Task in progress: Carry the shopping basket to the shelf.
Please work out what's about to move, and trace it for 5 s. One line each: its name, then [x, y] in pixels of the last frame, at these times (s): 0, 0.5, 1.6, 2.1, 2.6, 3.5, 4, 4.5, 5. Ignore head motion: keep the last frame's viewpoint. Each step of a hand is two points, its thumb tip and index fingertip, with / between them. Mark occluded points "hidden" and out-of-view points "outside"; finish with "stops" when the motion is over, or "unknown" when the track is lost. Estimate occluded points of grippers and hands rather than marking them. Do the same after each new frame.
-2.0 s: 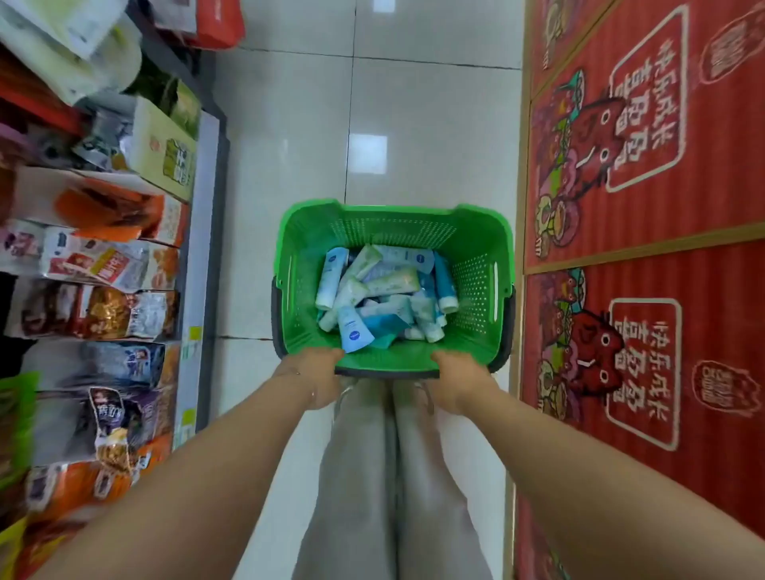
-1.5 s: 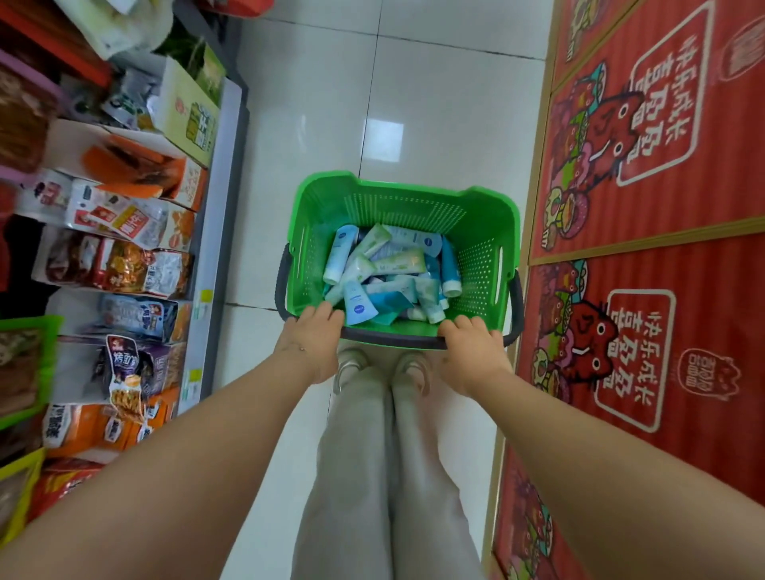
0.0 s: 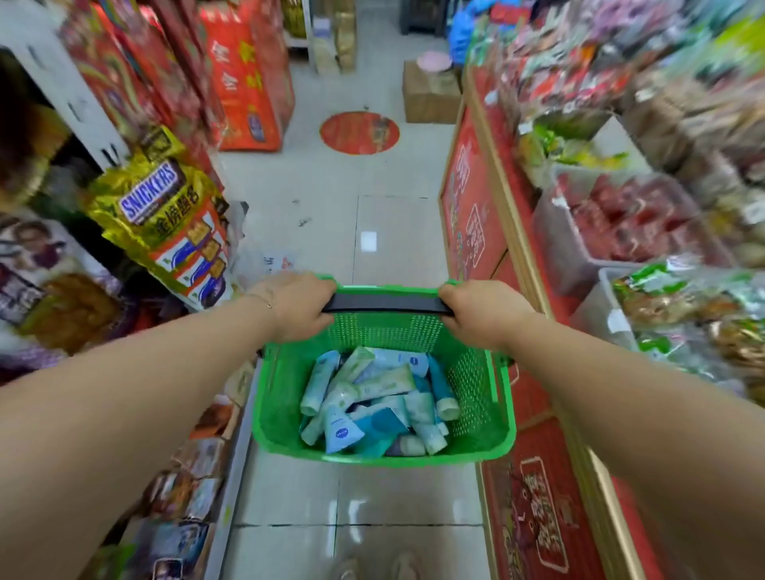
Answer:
green shopping basket: [385, 373] [431, 243] [424, 28] outside outside outside outside outside outside
left hand: [335, 307]/[325, 297] [372, 126]/[354, 120] outside outside outside outside outside outside outside
right hand: [438, 308]/[444, 300] [487, 122]/[496, 122] outside outside outside outside outside outside outside

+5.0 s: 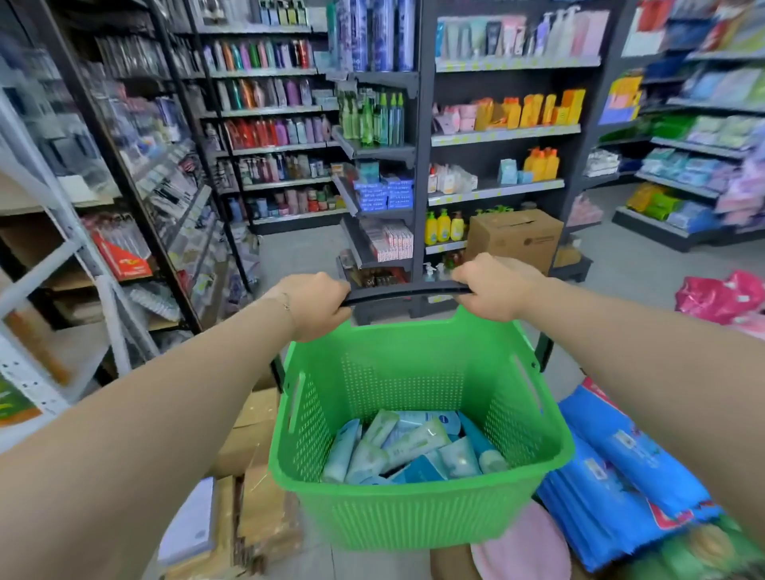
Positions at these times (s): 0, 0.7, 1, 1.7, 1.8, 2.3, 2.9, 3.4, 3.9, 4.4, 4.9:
green shopping basket: [417, 421] [419, 281] [439, 242] [483, 192] [491, 186] [523, 159] [534, 148] [544, 157] stops
left hand: [350, 298]/[334, 300] [386, 199]/[377, 200] [414, 172]/[407, 174] [473, 134]/[470, 136] [481, 128]/[475, 131] [512, 103]/[505, 105] [526, 100]/[519, 102] [527, 111]/[522, 112] [525, 119]/[521, 119] [530, 122]/[520, 123] [544, 138]/[532, 144]
right hand: [456, 289]/[467, 293] [450, 200]/[453, 201] [468, 174]/[470, 177] [516, 135]/[519, 139] [524, 128]/[527, 131] [552, 99]/[555, 102] [561, 97]/[564, 99] [557, 108]/[561, 108] [551, 117]/[552, 119] [549, 120]/[558, 122] [567, 135]/[571, 138]

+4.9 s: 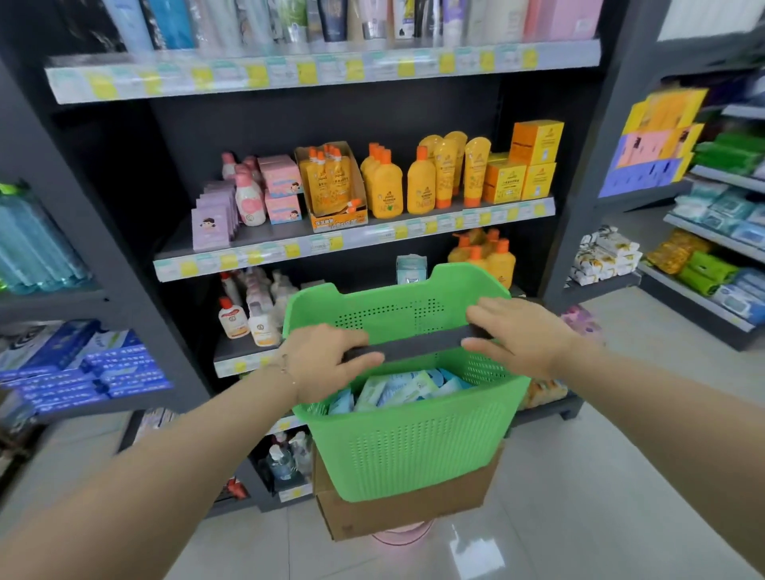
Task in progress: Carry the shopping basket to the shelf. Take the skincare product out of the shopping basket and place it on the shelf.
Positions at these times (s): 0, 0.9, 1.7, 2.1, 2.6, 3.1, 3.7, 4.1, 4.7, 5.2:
pale green and white tube: [410, 390] [410, 390] [410, 390] [416, 385] [394, 351] [383, 281] [372, 174] [357, 95] [306, 26] outside
left hand: [381, 350]/[348, 358] [376, 336]/[372, 329] [402, 373]/[401, 367] [416, 394]/[406, 384] [394, 357]/[387, 342] [382, 282]/[381, 273] [373, 183]/[362, 147] [362, 105]/[338, 54] [310, 31]/outside outside
right hand: [464, 336]/[484, 332] [449, 323]/[449, 326] [433, 352]/[439, 355] [428, 350]/[432, 356] [421, 333]/[414, 330] [392, 292]/[385, 274] [377, 178]/[373, 153] [362, 93]/[360, 58] [315, 20]/[320, 6] outside

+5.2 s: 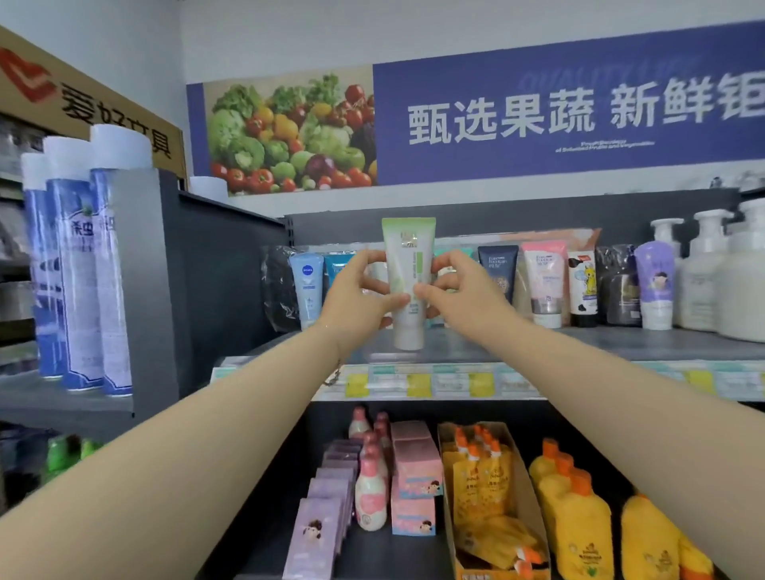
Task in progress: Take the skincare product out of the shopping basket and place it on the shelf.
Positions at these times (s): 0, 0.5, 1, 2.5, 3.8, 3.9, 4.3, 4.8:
pale green and white tube: [409, 281] [380, 273] [390, 289] [385, 281] stops
left hand: [408, 293]/[400, 259] [380, 280]/[369, 258] [390, 297]/[377, 277] [392, 296]/[386, 299] outside outside outside outside
right hand: [414, 282]/[424, 272] [392, 273]/[387, 269] [405, 289]/[396, 289] [415, 288]/[422, 295] outside outside outside outside

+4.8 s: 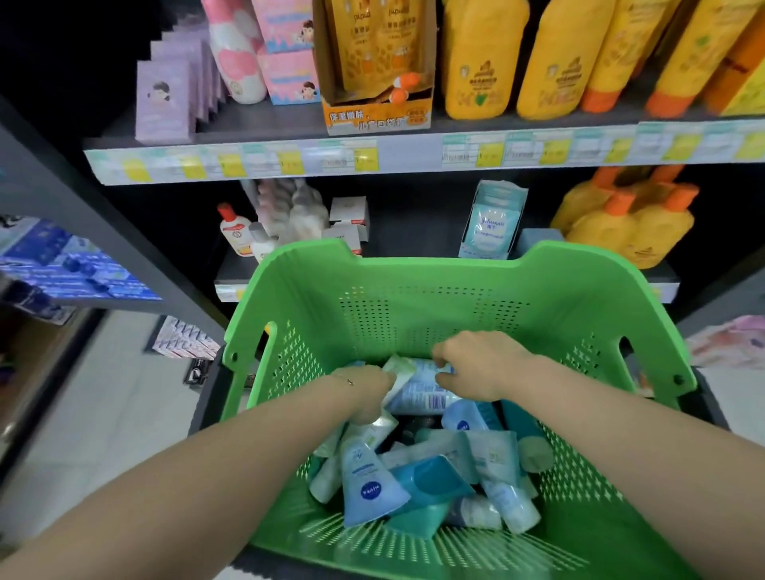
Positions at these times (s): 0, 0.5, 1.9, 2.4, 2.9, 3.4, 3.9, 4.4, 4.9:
pale green and white tube: [356, 445] [354, 440] [410, 288] [373, 89] outside outside hidden outside outside
left hand: [372, 401]/[387, 385] [367, 408]/[370, 395] [397, 230]/[388, 232] [382, 162]/[369, 106] outside outside unknown
right hand: [437, 368]/[442, 360] [433, 365]/[437, 355] [426, 284]/[423, 261] [400, 118]/[399, 90] outside outside unknown

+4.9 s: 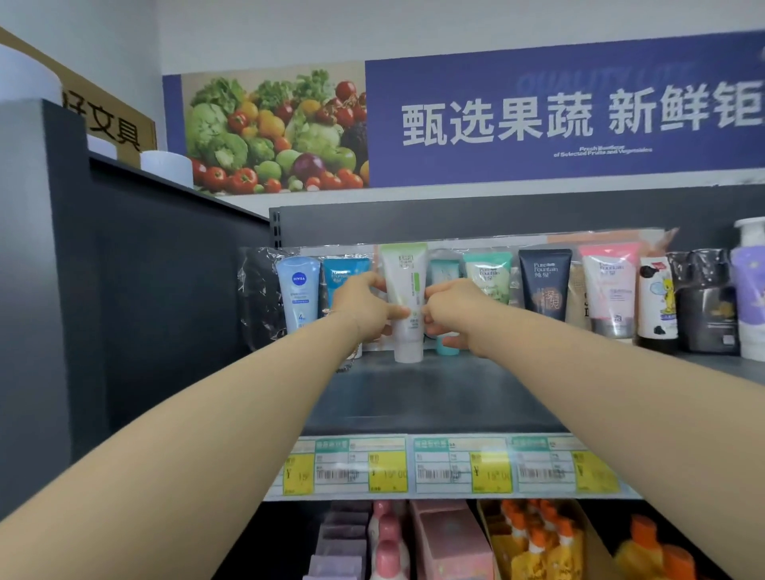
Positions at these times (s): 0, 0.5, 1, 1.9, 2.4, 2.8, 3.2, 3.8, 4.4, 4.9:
left hand: [408, 312]/[393, 292] [413, 321]/[400, 303] [393, 326]/[381, 315] outside outside outside unknown
right hand: [436, 314]/[412, 303] [426, 319]/[417, 316] [426, 318]/[423, 307] outside outside outside unknown

